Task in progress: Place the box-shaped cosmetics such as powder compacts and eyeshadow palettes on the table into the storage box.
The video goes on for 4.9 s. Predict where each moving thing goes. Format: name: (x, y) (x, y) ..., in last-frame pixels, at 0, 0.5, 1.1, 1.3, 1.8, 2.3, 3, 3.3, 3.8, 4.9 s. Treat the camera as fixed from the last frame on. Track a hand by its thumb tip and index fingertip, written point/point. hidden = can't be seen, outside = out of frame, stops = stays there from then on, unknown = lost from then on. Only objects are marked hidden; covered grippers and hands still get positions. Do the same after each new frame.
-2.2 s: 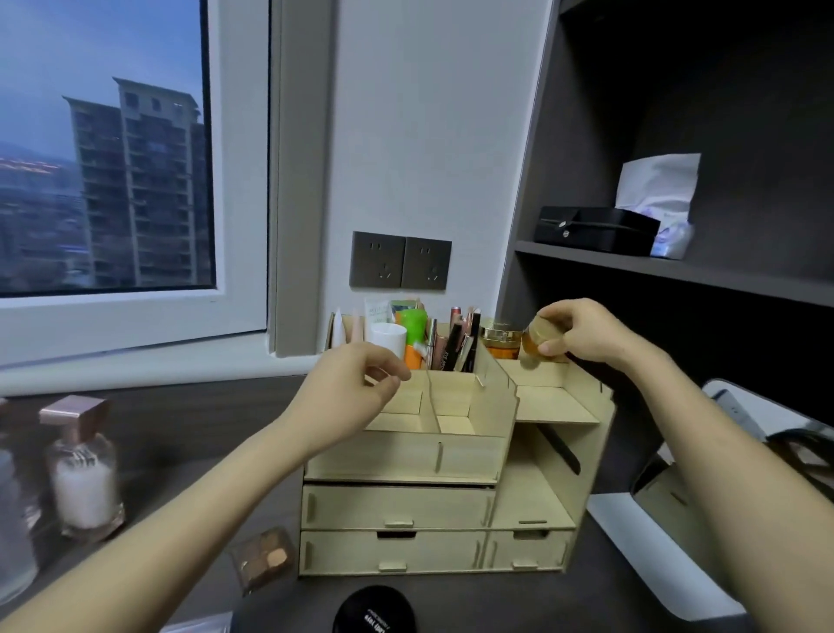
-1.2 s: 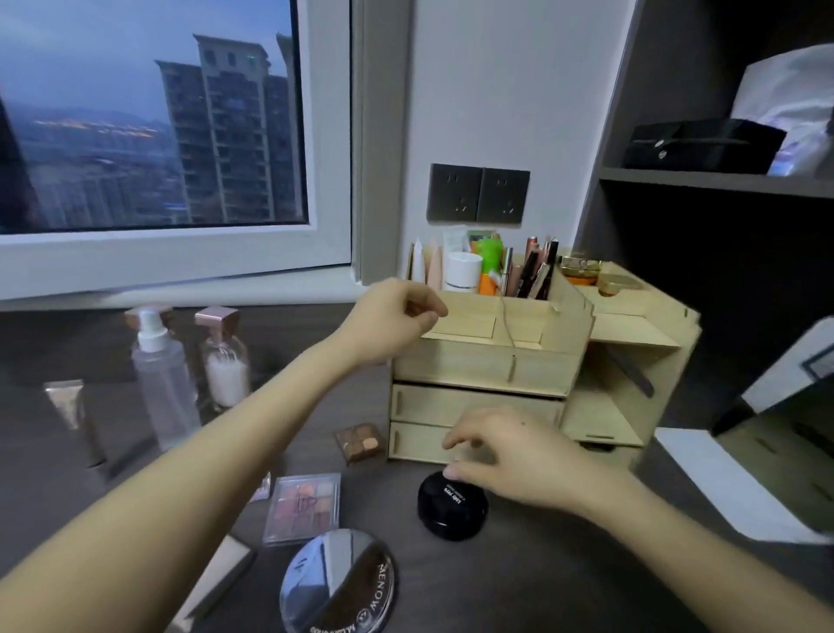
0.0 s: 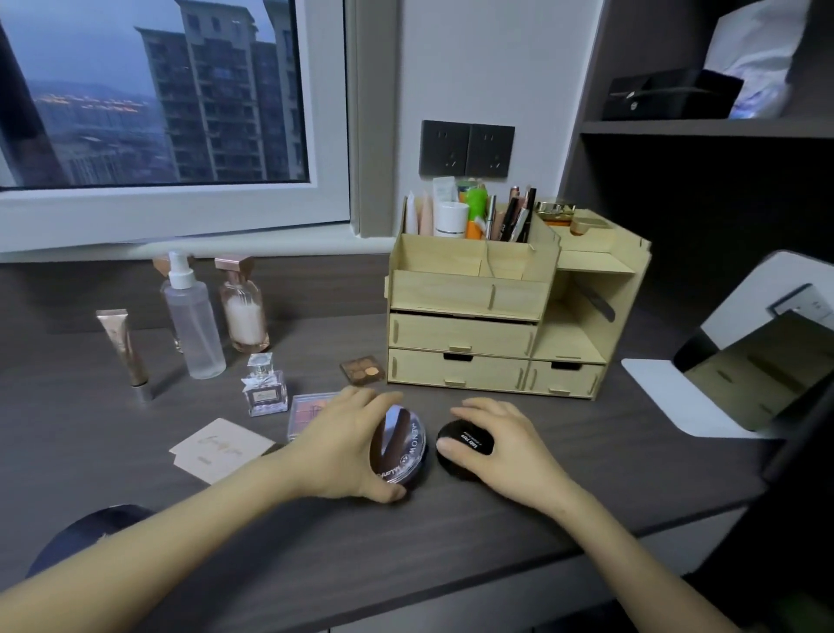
large round silver compact: (397, 444) (577, 354) (560, 350) stops
small round black compact: (464, 445) (471, 449) (470, 423) (488, 393) (577, 330) (567, 331) stops
navy compact with gold rim: (89, 539) (89, 539) (89, 539) (89, 539) (89, 539) (89, 539) (121, 539) (304, 436) (576, 328) (573, 305)
left hand: (408, 494)/(406, 390) (502, 455)/(497, 404) (484, 455)/(473, 377) (506, 423)/(489, 353) (446, 360)/(448, 329) (329, 387)/(334, 369) (172, 562)/(157, 493) (341, 469)/(332, 384) (459, 352)/(457, 315) (328, 339)/(339, 322)
right hand: (436, 443)/(446, 402) (600, 362)/(612, 359) (537, 352)/(547, 375) (491, 398)/(488, 401) (596, 317)/(611, 321) (579, 327)/(582, 340) (246, 486)/(251, 510) (308, 431)/(307, 444) (584, 329)/(606, 323) (415, 371)/(420, 377)

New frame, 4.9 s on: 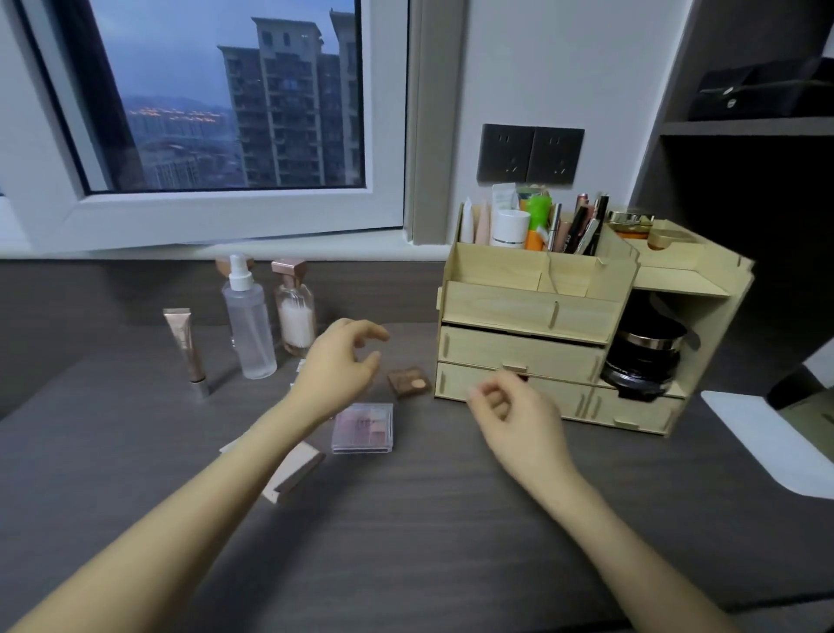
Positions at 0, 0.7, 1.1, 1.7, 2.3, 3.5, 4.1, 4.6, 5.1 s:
beige makeup palette: (289, 467) (273, 460) (283, 475) (458, 383) (698, 248) (675, 276) stops
clear pink eyeshadow palette: (364, 428) (371, 430) (409, 440) (503, 471) (517, 469) (619, 301) (675, 262) stops
left hand: (378, 350)/(390, 333) (273, 455)/(274, 419) (300, 487)/(273, 469) (453, 376)/(444, 364) (631, 229)/(617, 240) (622, 318)/(607, 264) (619, 324)/(643, 279) (628, 302)/(650, 277) (365, 312)/(375, 308)
right hand: (467, 391)/(473, 398) (358, 452)/(372, 409) (397, 462)/(408, 415) (496, 496)/(497, 435) (731, 269)/(737, 243) (652, 312)/(634, 290) (680, 274)/(653, 241) (678, 270)/(662, 223) (428, 380)/(419, 367)

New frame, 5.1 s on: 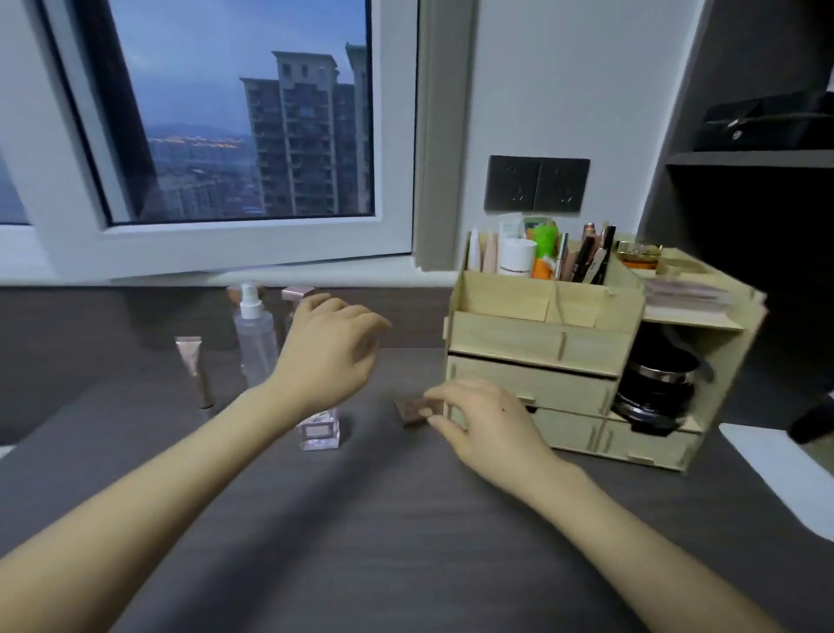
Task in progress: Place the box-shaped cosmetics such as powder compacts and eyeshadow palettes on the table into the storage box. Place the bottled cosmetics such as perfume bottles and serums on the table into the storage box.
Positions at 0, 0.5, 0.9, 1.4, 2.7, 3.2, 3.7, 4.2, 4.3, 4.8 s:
small brown eyeshadow palette: (416, 411) (421, 391) (425, 373) (686, 271) (668, 275) stops
milky lotion bottle with pink cap: (297, 298) (297, 298) (297, 298) (297, 298) (297, 298) (297, 298) (302, 333) (330, 299) (353, 262) (497, 245)
left hand: (370, 344)/(381, 338) (304, 382)/(317, 376) (342, 371)/(353, 373) (418, 352)/(427, 351) (427, 353)/(438, 350) (293, 331)/(310, 324) (253, 305)/(248, 289) (268, 319)/(251, 289) (267, 316)/(249, 291) (280, 323)/(246, 300)
right hand: (433, 413)/(424, 398) (409, 416)/(399, 392) (421, 392)/(401, 329) (700, 289)/(666, 274) (650, 271)/(642, 243) (366, 341)/(366, 318) (297, 343)/(315, 325) (329, 307)/(344, 296) (352, 275)/(369, 264) (494, 247)/(512, 250)

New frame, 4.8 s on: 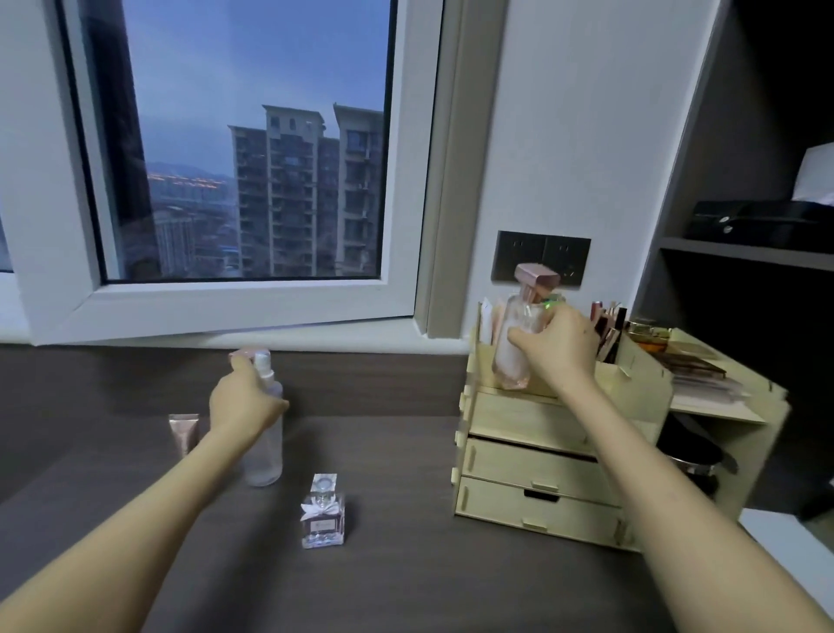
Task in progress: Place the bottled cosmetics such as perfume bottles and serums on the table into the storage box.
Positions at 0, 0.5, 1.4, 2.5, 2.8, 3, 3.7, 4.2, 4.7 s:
milky lotion bottle with pink cap: (521, 328) (494, 335) (493, 314) stops
frosted spray bottle: (263, 424) (333, 374) (565, 320) (566, 356) stops
clear pink bottle with pink cap: (248, 395) (248, 395) (248, 395) (248, 395) (248, 395) (248, 395) (238, 391) (375, 331) (536, 321)
left hand: (284, 396)/(248, 370) (355, 344)/(314, 307) (615, 275)/(543, 217) (252, 359)/(245, 349) (211, 383)/(210, 371) (218, 370)/(216, 356) (231, 365)/(243, 345) (417, 389)/(414, 350) (567, 371)/(529, 322)
right hand: (515, 327)/(533, 331) (476, 332)/(506, 344) (535, 310)/(565, 297) (547, 337)/(591, 330) (346, 404)/(357, 395) (275, 409)/(295, 388) (229, 399)/(263, 376) (378, 335)/(400, 291) (510, 296)/(534, 254)

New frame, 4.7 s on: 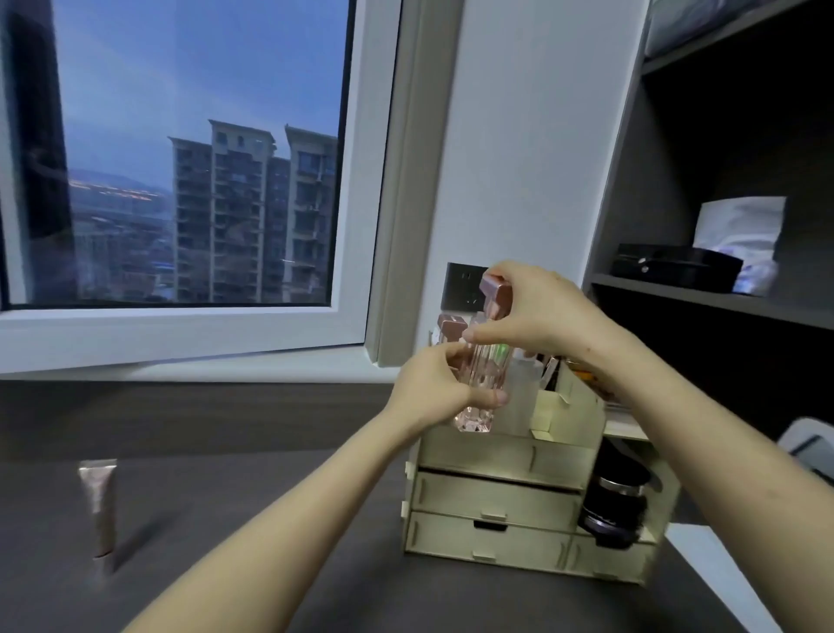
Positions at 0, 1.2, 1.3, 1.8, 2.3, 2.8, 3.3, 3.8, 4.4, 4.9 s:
clear pink bottle with pink cap: (485, 356) (476, 380) stops
rose gold cosmetic tube: (100, 512) (100, 512) (100, 512) (100, 512) (100, 512) (100, 512) (106, 510) (364, 436) (580, 269) (539, 302)
left hand: (514, 402)/(478, 354) (471, 393)/(449, 401) (478, 396)/(449, 396) (473, 384)/(449, 380) (461, 384)/(446, 389) (257, 411)/(248, 406) (121, 483)/(121, 468) (360, 363)/(364, 369) (469, 314)/(475, 312) (452, 322)/(458, 318)
right hand: (460, 331)/(482, 289) (473, 351)/(483, 331) (477, 338)/(479, 328) (472, 334)/(488, 327) (477, 331)/(486, 327) (309, 439)/(306, 415) (197, 506)/(205, 495) (336, 372)/(360, 340) (601, 236)/(605, 226) (549, 288)/(548, 285)

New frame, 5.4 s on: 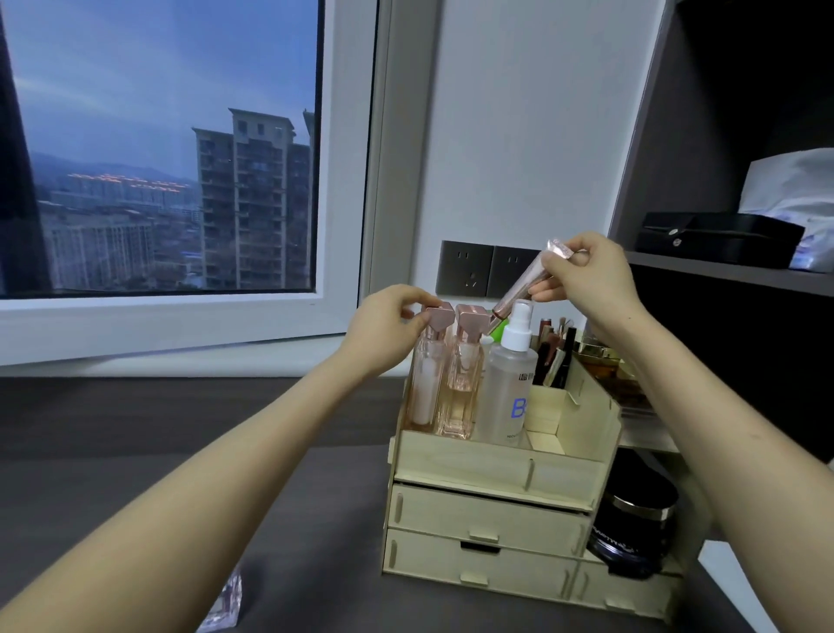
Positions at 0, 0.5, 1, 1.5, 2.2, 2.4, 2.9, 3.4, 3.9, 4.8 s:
rose gold cosmetic tube: (526, 283) (523, 262) (466, 257) (457, 266) (446, 306) (438, 330) (427, 334) (440, 299) hidden hidden
small square perfume bottle with bow: (224, 603) (224, 603) (224, 603) (224, 603) (224, 603) (224, 603) (224, 603) (224, 603) (213, 591) (451, 246)
left hand: (431, 308)/(442, 304) (428, 309)/(440, 305) (432, 274)/(436, 278) (402, 314)/(410, 317) (404, 347)/(410, 337) (394, 352)/(407, 345) (382, 356)/(396, 345) (345, 355)/(359, 348) (223, 576)/(224, 548) (476, 194)/(465, 181)
right hand: (547, 254)/(548, 252) (558, 228)/(559, 230) (479, 225)/(478, 233) (467, 237)/(473, 244) (454, 285)/(451, 289) (436, 305)/(434, 315) (415, 310)/(426, 316) (422, 274)/(423, 281) (319, 274)/(318, 309) (435, 245)/(441, 234)

